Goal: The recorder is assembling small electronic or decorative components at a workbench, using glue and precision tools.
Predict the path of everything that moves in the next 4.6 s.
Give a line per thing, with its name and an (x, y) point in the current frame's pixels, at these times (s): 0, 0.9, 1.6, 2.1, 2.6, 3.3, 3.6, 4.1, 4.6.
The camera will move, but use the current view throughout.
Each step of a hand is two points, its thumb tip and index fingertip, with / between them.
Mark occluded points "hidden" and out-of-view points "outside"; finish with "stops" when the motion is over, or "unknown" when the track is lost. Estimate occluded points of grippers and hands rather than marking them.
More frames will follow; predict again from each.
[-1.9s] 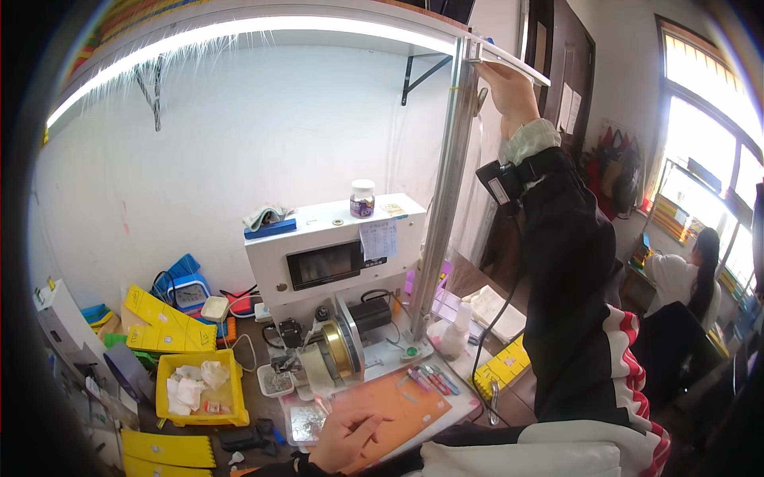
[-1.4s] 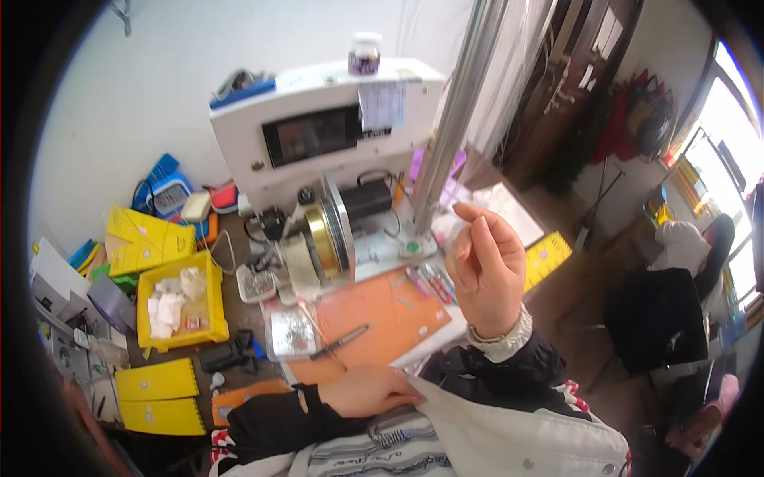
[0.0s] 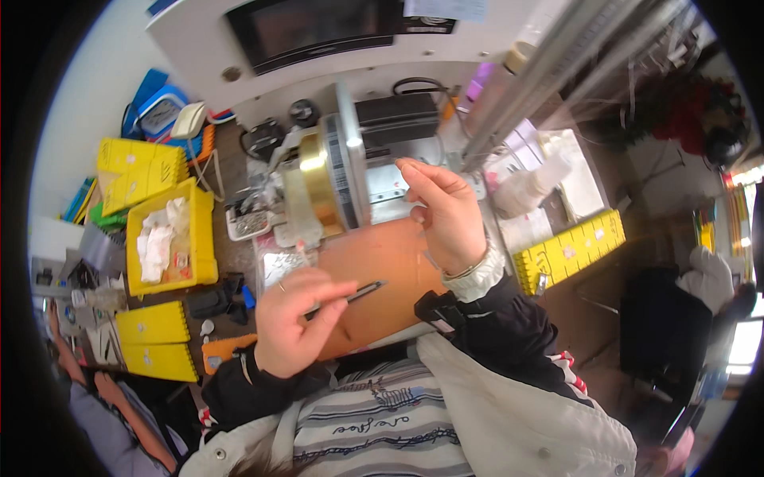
thin clear fishing line: (400, 162) (401, 152) (370, 294) (370, 298) (281, 281) (280, 280) (279, 271) (292, 270) (292, 267)
tiny metal fish hook: hidden hidden hidden (276, 273) (279, 280) (278, 281) (292, 271) (295, 268) (299, 264)
left hand: (337, 300)/(348, 283) (257, 198)/(250, 153) (278, 281)/(275, 267) (276, 277)/(268, 272) (275, 285)/(269, 283) (272, 289)/(263, 263) (254, 284)/(249, 262) (277, 299)/(278, 285) (277, 282)/(270, 269)
right hand: (408, 167)/(399, 162) (399, 164)/(389, 149) (377, 301)/(372, 288) (378, 305)/(374, 292) (294, 289)/(289, 276) (289, 286)/(289, 276) (295, 276)/(299, 271) (294, 274)/(292, 283) (307, 265)/(305, 261)

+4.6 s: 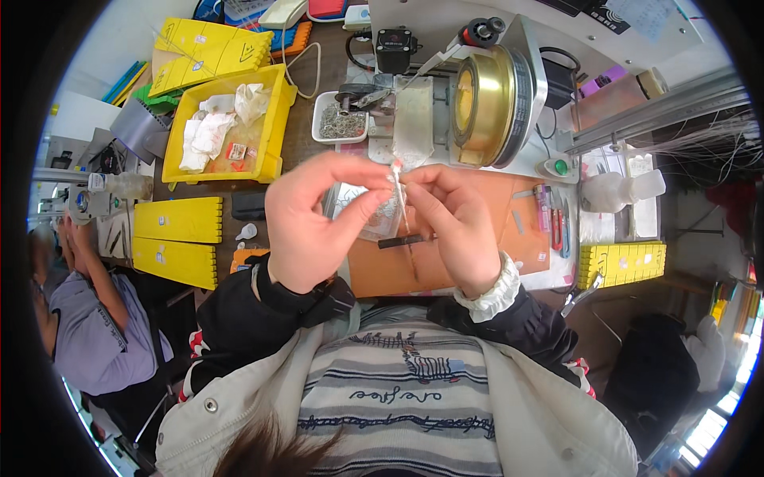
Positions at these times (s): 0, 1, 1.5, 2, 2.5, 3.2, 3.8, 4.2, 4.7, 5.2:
thin clear fishing line: (398, 184) (365, 96) (379, 89) (395, 122) (398, 106) (405, 93) (402, 103) (403, 103) (406, 103) (414, 118)
tiny metal fish hook: (401, 184) hidden hidden hidden hidden hidden (397, 101) stops
left hand: (376, 195)/(375, 178) (317, 113)/(315, 96) (343, 86)/(343, 66) (378, 92)/(378, 78) (381, 92)/(387, 85) (387, 93)/(393, 87) (368, 117)/(375, 62) (364, 166)/(311, 100) (375, 163)/(359, 119) (391, 128)/(397, 95)
right hand: (413, 187)/(407, 183) (401, 101)/(394, 89) (411, 103)/(405, 104) (405, 160)/(406, 164) (397, 126)/(393, 122) (406, 100)/(402, 103) (401, 102)/(407, 106) (401, 105)/(406, 110) (405, 102)/(408, 107) (378, 164)/(371, 162)

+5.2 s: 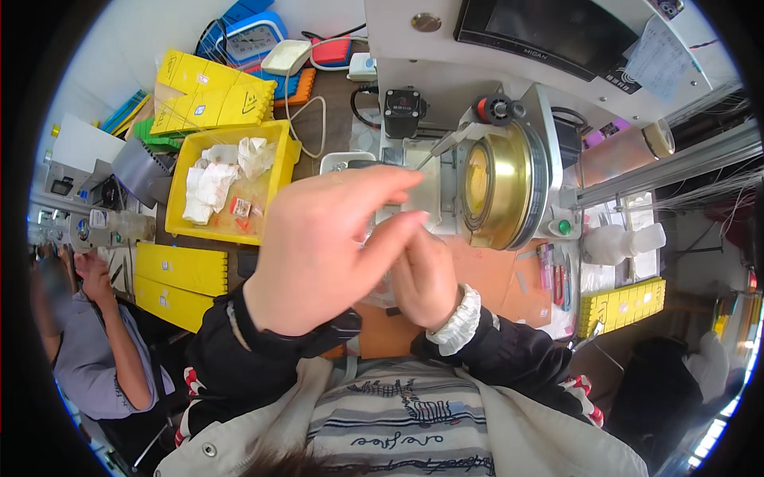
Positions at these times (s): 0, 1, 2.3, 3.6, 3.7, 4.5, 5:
thin clear fishing line: (424, 197) (369, 204) (371, 200) (420, 207) (405, 210) (429, 197) (420, 233)
left hand: (403, 216)/(410, 180) (313, 185)/(324, 174) (321, 174)/(328, 170) (385, 205)/(400, 197) (394, 259)/(419, 254) (401, 245)/(414, 243) (395, 215)/(418, 200)
right hand: (387, 238)/(380, 236) (398, 239)/(398, 229) unknown

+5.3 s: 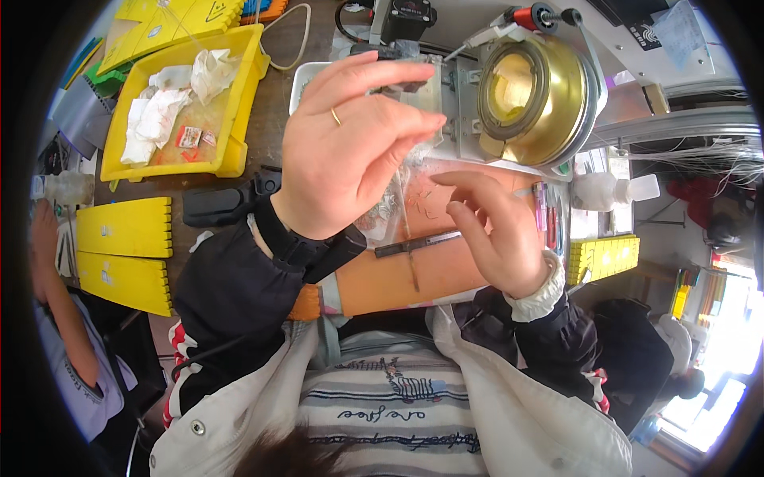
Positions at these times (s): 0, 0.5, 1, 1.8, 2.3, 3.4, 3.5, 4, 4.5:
black craft knife: (418, 243) (412, 245) (478, 207) stops
thin glue brush with white tip: (407, 227) (407, 227) (407, 227) (453, 191) (443, 171) (492, 150) (475, 139) (435, 194) (435, 194)
thin clear fishing line: (439, 122) (433, 129) (433, 127) (430, 127) (431, 125) (439, 123) (441, 121) (436, 123) (427, 112)
left hand: (417, 125)/(431, 123) (405, 118)/(423, 117) (400, 121)/(419, 117) (401, 122)/(416, 120) (405, 127)/(422, 126) (412, 129)/(425, 130) (416, 127)/(424, 129) (412, 125)/(424, 130) (409, 111)/(412, 112)
right hand: (453, 210)/(447, 198) (448, 246)/(438, 230) (458, 243)/(456, 218) (465, 237)/(468, 218) (443, 191)/(443, 160) (511, 238)/(509, 211) (511, 226)/(500, 185) (466, 236)/(458, 188) outside

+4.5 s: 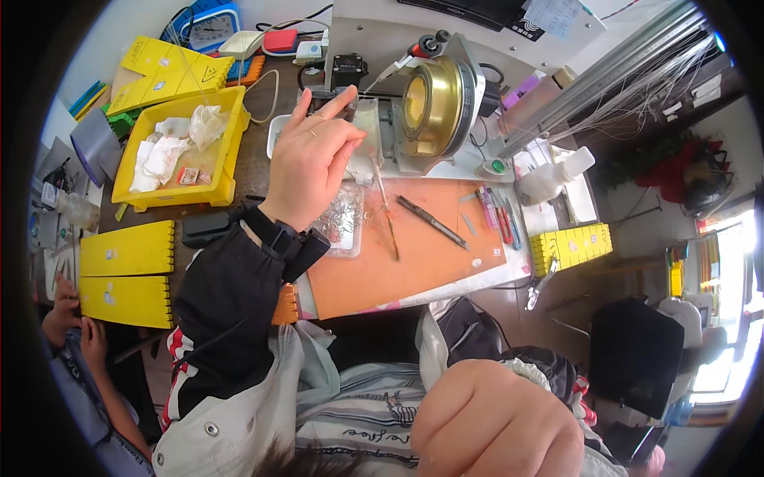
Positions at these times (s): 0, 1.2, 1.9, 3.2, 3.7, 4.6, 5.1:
left hand: (351, 138)/(353, 137) (349, 143)/(358, 140) (346, 153)/(358, 148) (357, 156)/(365, 150) stops
right hand: outside (470, 339)/(436, 324) (454, 280)/(446, 271) (449, 281)/(440, 270) stops

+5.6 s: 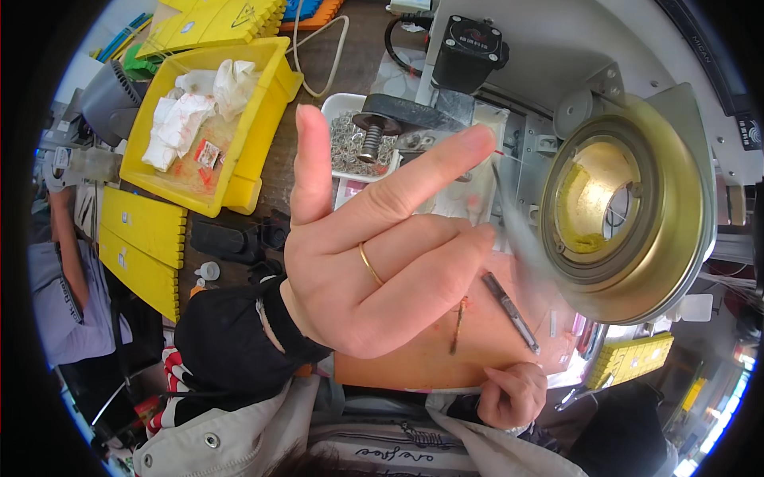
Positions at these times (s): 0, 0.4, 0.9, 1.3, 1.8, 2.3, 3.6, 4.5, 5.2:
black craft knife: (511, 312) (511, 312) (511, 312) (511, 312) (525, 303) (553, 367) outside (639, 297) (630, 291)
thin clear fishing line: (491, 227) (496, 222) (486, 204) (482, 208) (489, 213) (488, 212) (483, 222) (505, 228) (503, 221)
left hand: (443, 235)/(465, 238) (435, 228)/(460, 227) (449, 203)/(479, 208) (452, 199)/(475, 213) (463, 205)/(479, 217) (459, 204)/(483, 211) (452, 219)/(464, 229) (444, 268)/(483, 255) (448, 265)/(486, 254)
right hand: (497, 372)/(491, 369) (495, 373)/(490, 371) (496, 370)/(501, 368) (537, 355)/(551, 341) (521, 320)/(541, 311) (569, 351)/(566, 321) (670, 466)/(657, 432) (587, 232)/(621, 221) (578, 221)/(616, 216)

